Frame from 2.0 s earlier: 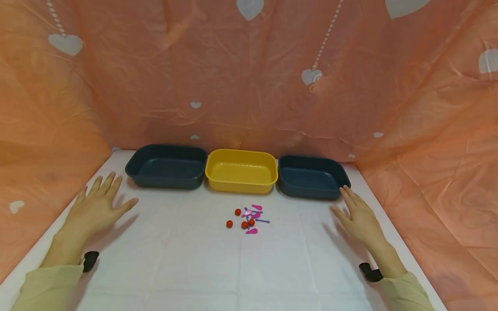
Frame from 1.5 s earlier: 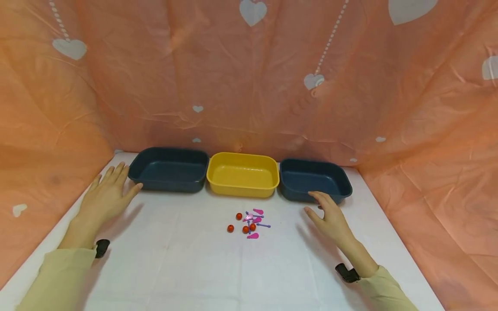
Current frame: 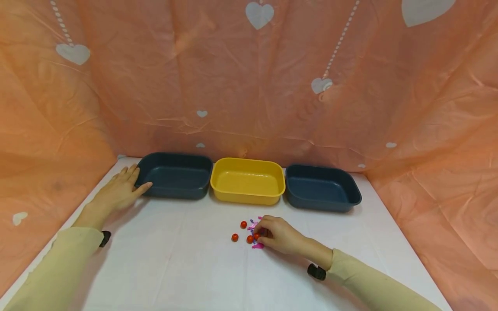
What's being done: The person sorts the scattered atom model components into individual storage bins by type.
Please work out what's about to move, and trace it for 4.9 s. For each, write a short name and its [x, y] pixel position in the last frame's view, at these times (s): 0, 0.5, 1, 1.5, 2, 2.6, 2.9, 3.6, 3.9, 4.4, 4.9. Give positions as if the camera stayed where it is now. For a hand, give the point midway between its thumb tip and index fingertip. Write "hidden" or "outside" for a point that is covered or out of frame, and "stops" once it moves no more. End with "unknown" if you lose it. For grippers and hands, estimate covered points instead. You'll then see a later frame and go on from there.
red atom ball: [257, 237] [257, 235] [245, 214] [220, 194] [202, 183] [193, 181] [193, 182] [188, 186] [186, 187] hidden hidden
right hand: [253, 239] [252, 236] [240, 217] [217, 196] [198, 184] [188, 182] [187, 182] [189, 181] [197, 179] [220, 192] [234, 215]

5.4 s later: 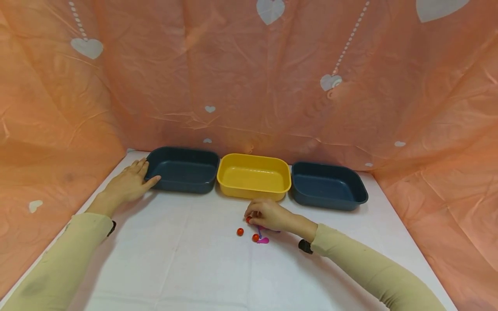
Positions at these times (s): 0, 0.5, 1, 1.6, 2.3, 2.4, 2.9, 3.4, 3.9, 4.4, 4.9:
red atom ball: [249, 219] [248, 219] [248, 218] [234, 200] [214, 177] [211, 175] [205, 173] [205, 174] hidden hidden hidden
right hand: [243, 222] [243, 223] [242, 222] [230, 202] [210, 177] [207, 175] [201, 174] [201, 174] [200, 174] [207, 174] [223, 192]

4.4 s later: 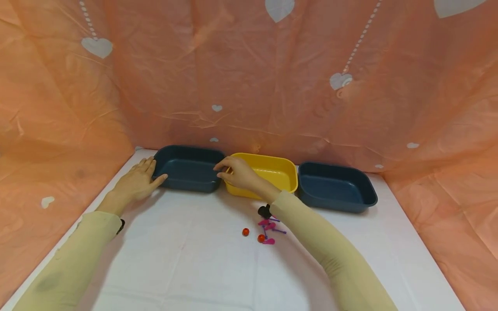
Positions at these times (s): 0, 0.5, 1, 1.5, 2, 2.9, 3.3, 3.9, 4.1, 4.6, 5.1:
red atom ball: [245, 232] [245, 232] [245, 232] [245, 232] [245, 230] [235, 214] [225, 198] [211, 176] [208, 172] [206, 172] [204, 180]
right hand: [213, 173] [229, 192] [235, 218] [235, 231] [238, 235] [230, 219] [217, 201] [204, 178] [202, 174] stops

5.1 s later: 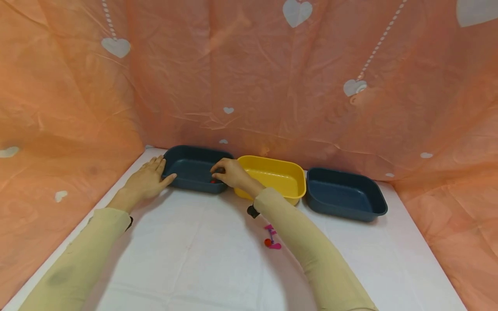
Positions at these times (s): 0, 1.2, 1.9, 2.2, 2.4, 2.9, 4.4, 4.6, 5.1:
red atom ball: [268, 243] [268, 243] [268, 243] [268, 243] [269, 241] [268, 242] [237, 201] [233, 190] [227, 173]
right hand: [209, 174] [237, 201] [258, 236] [261, 242] [262, 243] [263, 245] [234, 202] [230, 191] [221, 172]

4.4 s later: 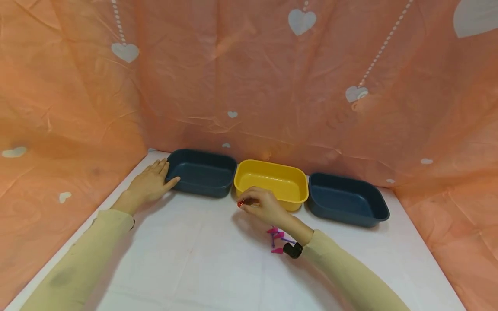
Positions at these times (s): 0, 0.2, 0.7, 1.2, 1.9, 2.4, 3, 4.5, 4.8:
red atom ball: [240, 204] [236, 193] [229, 176] [221, 173] [215, 181] [215, 181] [215, 181] hidden hidden
left hand: [170, 171] [170, 171] [171, 171] [170, 170] [171, 170] [173, 169] [206, 170] unknown
right hand: [237, 205] [233, 194] [224, 175] [216, 173] [215, 173] [231, 173] [265, 194] [288, 240] [290, 240]

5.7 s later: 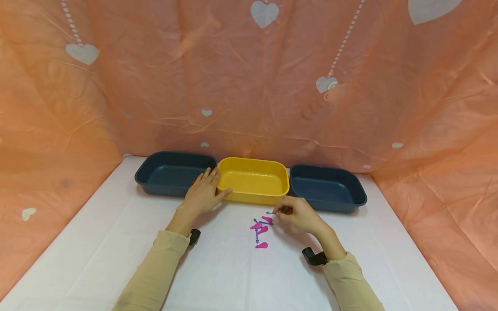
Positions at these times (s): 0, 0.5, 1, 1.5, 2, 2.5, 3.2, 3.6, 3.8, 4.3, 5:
purple bond stick: [272, 213] [268, 189] [255, 179] [244, 173] [239, 185] [239, 185] hidden hidden hidden hidden hidden
purple bond stick: [267, 223] [267, 223] [267, 223] [267, 223] [267, 223] [267, 223] [267, 223] [267, 223] [266, 223] [266, 223] [263, 208]
right hand: [273, 215] [268, 193] [255, 181] [243, 174] [245, 174] [259, 185] [267, 219] [265, 226] [265, 226] [266, 225] [266, 211]

